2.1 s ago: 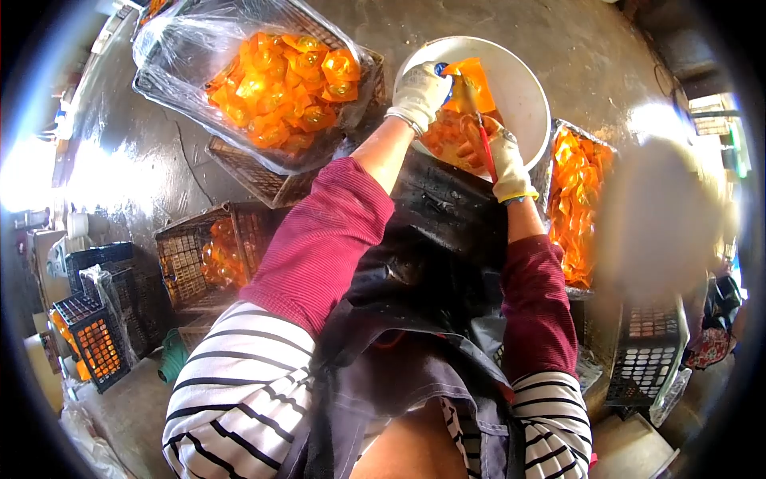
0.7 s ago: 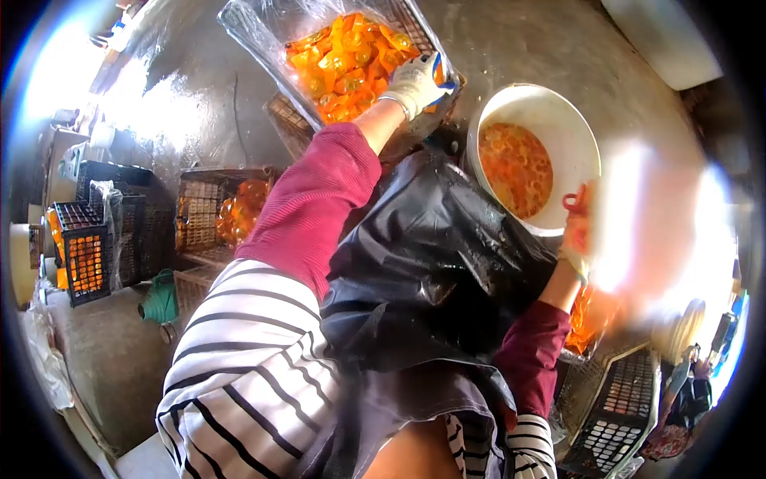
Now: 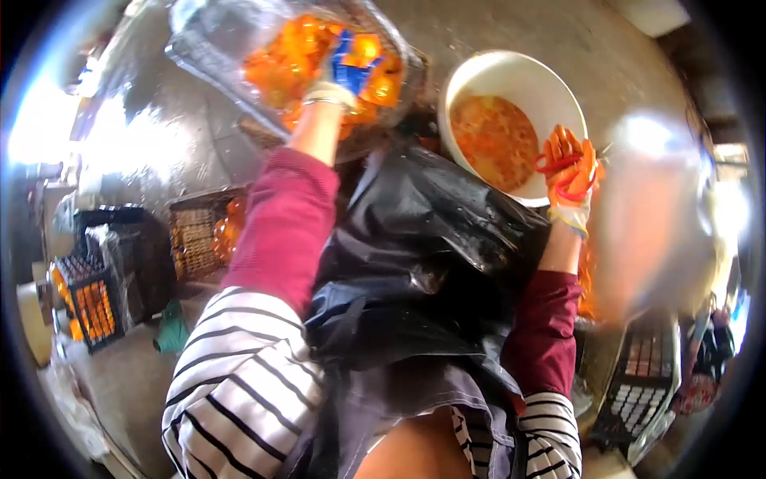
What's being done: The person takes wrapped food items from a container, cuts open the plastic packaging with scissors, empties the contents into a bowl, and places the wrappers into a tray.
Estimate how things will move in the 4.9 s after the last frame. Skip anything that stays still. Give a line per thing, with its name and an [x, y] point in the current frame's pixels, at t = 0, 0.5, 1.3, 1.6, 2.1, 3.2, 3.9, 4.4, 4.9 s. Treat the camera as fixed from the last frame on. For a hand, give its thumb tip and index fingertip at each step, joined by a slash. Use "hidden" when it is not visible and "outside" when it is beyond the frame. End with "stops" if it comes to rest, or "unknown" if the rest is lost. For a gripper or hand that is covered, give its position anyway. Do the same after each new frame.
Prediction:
red-handled scissors: [567, 170] [536, 161] [532, 152] [532, 152] [526, 154] [540, 151] [564, 178] [550, 160] [551, 169]
orange plastic food packet: [363, 53] [500, 77] [519, 84] [520, 89] [518, 112] [539, 103] hidden hidden hidden
left hand: [363, 45]/[352, 32] [493, 50]/[495, 61] [534, 86]/[526, 79] [536, 114]/[528, 100] [510, 125]/[496, 112] [547, 102]/[538, 101] [398, 87]/[383, 53] [383, 92]/[377, 63] [367, 85]/[362, 83]
right hand: [586, 145]/[564, 133] [529, 152]/[524, 145] [521, 142]/[519, 136] [520, 145]/[523, 137] [515, 148]/[522, 139] [533, 141]/[529, 135] [590, 165]/[578, 153] [584, 157]/[572, 143] [583, 157]/[572, 142]

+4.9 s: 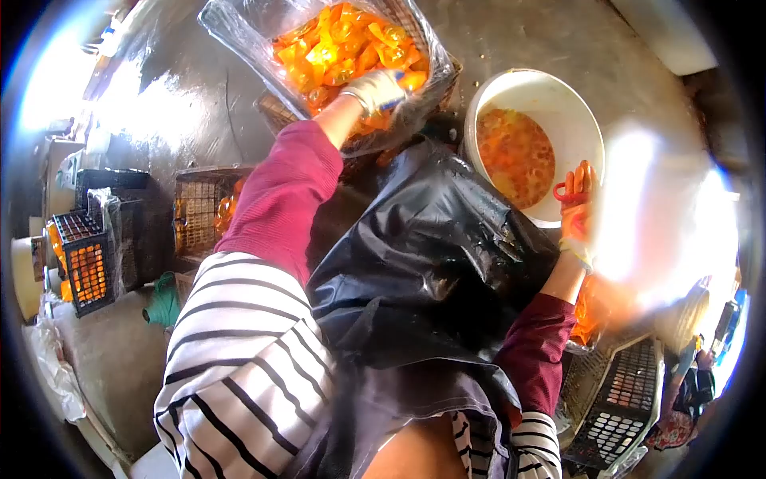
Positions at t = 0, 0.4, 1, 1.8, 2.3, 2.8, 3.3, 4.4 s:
red-handled scissors: [570, 195] [559, 201] [559, 177] stops
orange plastic food packet: [410, 81] [403, 56] [547, 126] [555, 127] [546, 127] [559, 134] [565, 128] [564, 118]
left hand: [404, 84]/[398, 81] [392, 38]/[395, 39] [547, 101]/[537, 86] [561, 129]/[550, 122] [548, 145]/[535, 129] [541, 125]/[540, 105] [561, 107]/[545, 90] [564, 115]/[558, 110]
right hand: [602, 189]/[593, 173] [579, 179]/[568, 165] [550, 176]/[554, 165] [542, 173]/[542, 166] [551, 175]/[548, 169] [554, 175]/[560, 165] [548, 172]/[545, 166] [558, 170]/[551, 161]

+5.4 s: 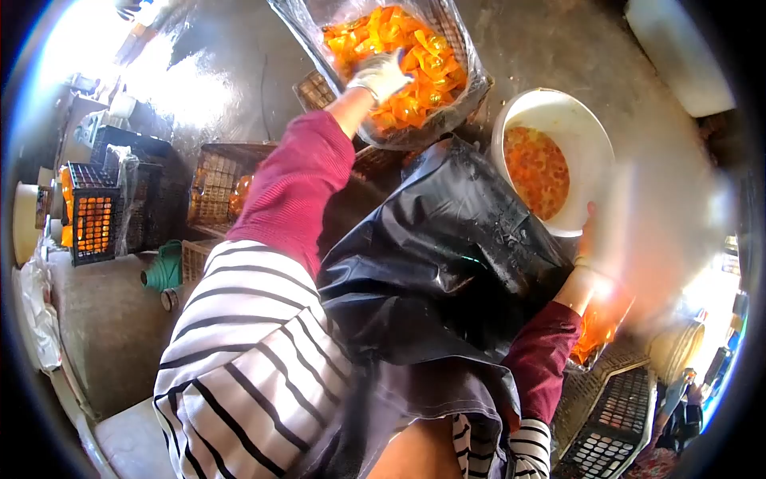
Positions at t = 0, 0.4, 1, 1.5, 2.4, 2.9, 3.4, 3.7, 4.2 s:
red-handled scissors: [589, 228] [590, 200] [601, 222] [631, 215] [553, 171] [564, 178] [564, 180] [555, 182] [567, 182]
orange plastic food packet: hidden hidden [526, 84] [548, 119] [561, 117] [567, 125] [568, 137] [567, 144] [582, 140]
left hand: [414, 74]/[400, 49] [395, 72]/[389, 64] [526, 74]/[531, 77] [553, 122]/[550, 116] [555, 83]/[559, 93] [568, 132]/[568, 125] [562, 133]/[553, 120] [563, 130]/[552, 119] [581, 140]/[581, 127]
right hand: [623, 206]/[617, 193] [613, 186]/[602, 175] [622, 211]/[615, 196] [635, 218]/[631, 202] [542, 166]/[540, 162] [555, 170]/[555, 166] [562, 178]/[568, 172] [554, 178]/[558, 174] [563, 168]/[557, 166]

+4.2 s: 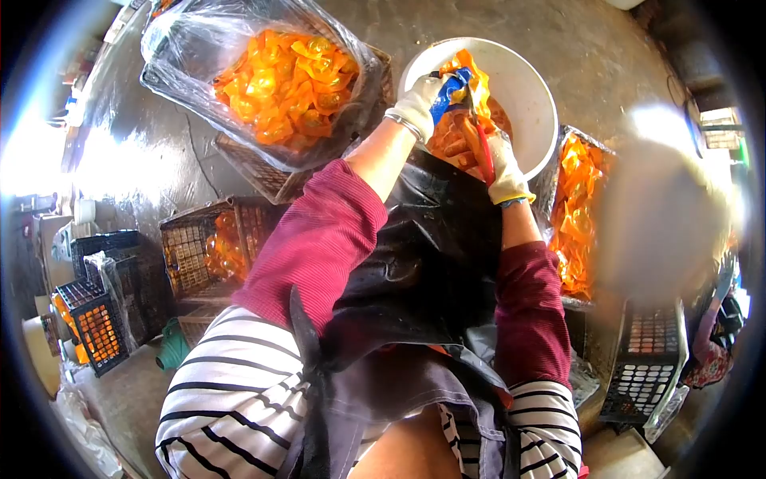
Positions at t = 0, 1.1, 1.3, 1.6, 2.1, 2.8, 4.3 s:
red-handled scissors: [481, 134] [512, 152] [511, 165] [501, 139] [500, 142] [495, 148] [525, 127]
orange plastic food packet: hidden hidden hidden hidden hidden [293, 92] [485, 112]
left hand: [468, 86]/[467, 71] [348, 75]/[338, 60] [326, 116]/[306, 81] [329, 91]/[308, 67] [324, 95]/[316, 74] [300, 86]/[300, 75] [470, 100]/[482, 91]
right hand: [469, 121]/[464, 122] [559, 141]/[549, 124] [586, 155]/[567, 120] [561, 117]/[543, 96] [540, 117]/[523, 107] [513, 118]/[495, 116] [512, 120]/[507, 114]

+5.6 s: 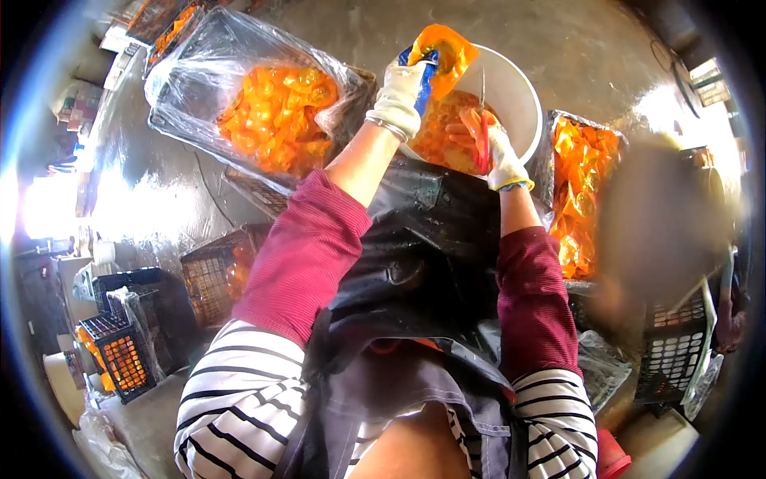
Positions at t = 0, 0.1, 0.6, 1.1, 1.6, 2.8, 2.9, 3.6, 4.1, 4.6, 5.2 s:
red-handled scissors: [483, 122] [492, 121] [474, 130] [476, 128] [473, 136] [479, 131] [477, 132] [487, 126] [527, 123] [515, 125] [529, 116]
orange plastic food packet: [444, 60] [454, 53] [452, 69] [455, 69] [457, 85] [471, 82] [471, 83] [476, 76] [577, 91] hidden hidden
left hand: [438, 55]/[431, 51] [444, 46]/[438, 45] [442, 75]/[439, 64] [437, 73]/[437, 73] [427, 83]/[422, 84] [448, 67]/[454, 70] [451, 66]/[458, 70] [461, 85]/[462, 73] [457, 93]/[468, 81] [466, 84]/[468, 82] [498, 99]/[505, 101]
right hand: [484, 115]/[472, 106] [489, 110]/[480, 103] [457, 124]/[455, 125] [468, 123]/[457, 121] [465, 116]/[462, 110] [471, 114]/[466, 114] [473, 117]/[464, 115] [470, 111]/[466, 105] [551, 99]/[531, 90] [523, 105]/[507, 97] [521, 97]/[509, 88]

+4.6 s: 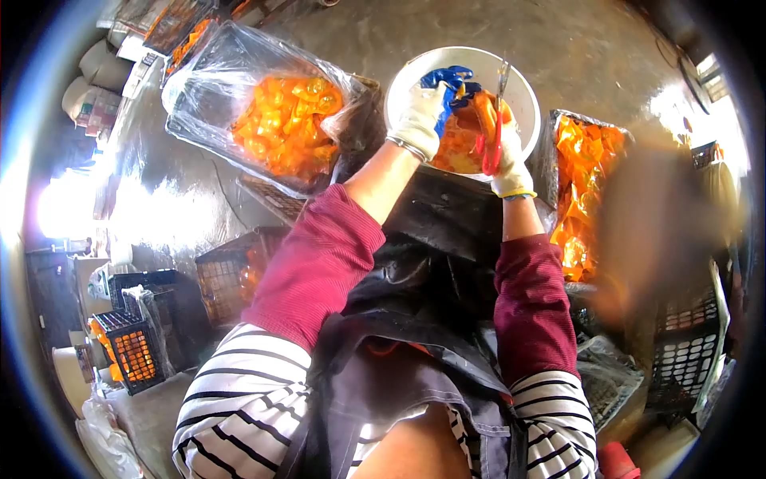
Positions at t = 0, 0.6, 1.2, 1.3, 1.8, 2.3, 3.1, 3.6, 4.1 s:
red-handled scissors: [498, 117] [512, 108] [473, 124] [471, 124] [469, 123] [466, 125] [467, 124] [468, 131] [461, 120]
small yellow-orange food piece: hidden [483, 106] [428, 69] [433, 68] [434, 71] [434, 66] [440, 66] [435, 69] [430, 72]
left hand: [449, 82]/[453, 81] [479, 94]/[488, 95] [419, 63]/[428, 58] [421, 66]/[429, 58] [430, 67]/[446, 58] [429, 62]/[445, 52] [422, 64]/[437, 57] [437, 79]/[441, 58] [421, 62]/[436, 57]
right hand: [503, 97]/[490, 91] [501, 89]/[492, 83] [461, 121]/[465, 104] [458, 123]/[463, 104] [464, 124]/[463, 101] [462, 109]/[460, 95] [458, 120]/[443, 119] [463, 123]/[451, 118] [456, 114]/[441, 135]

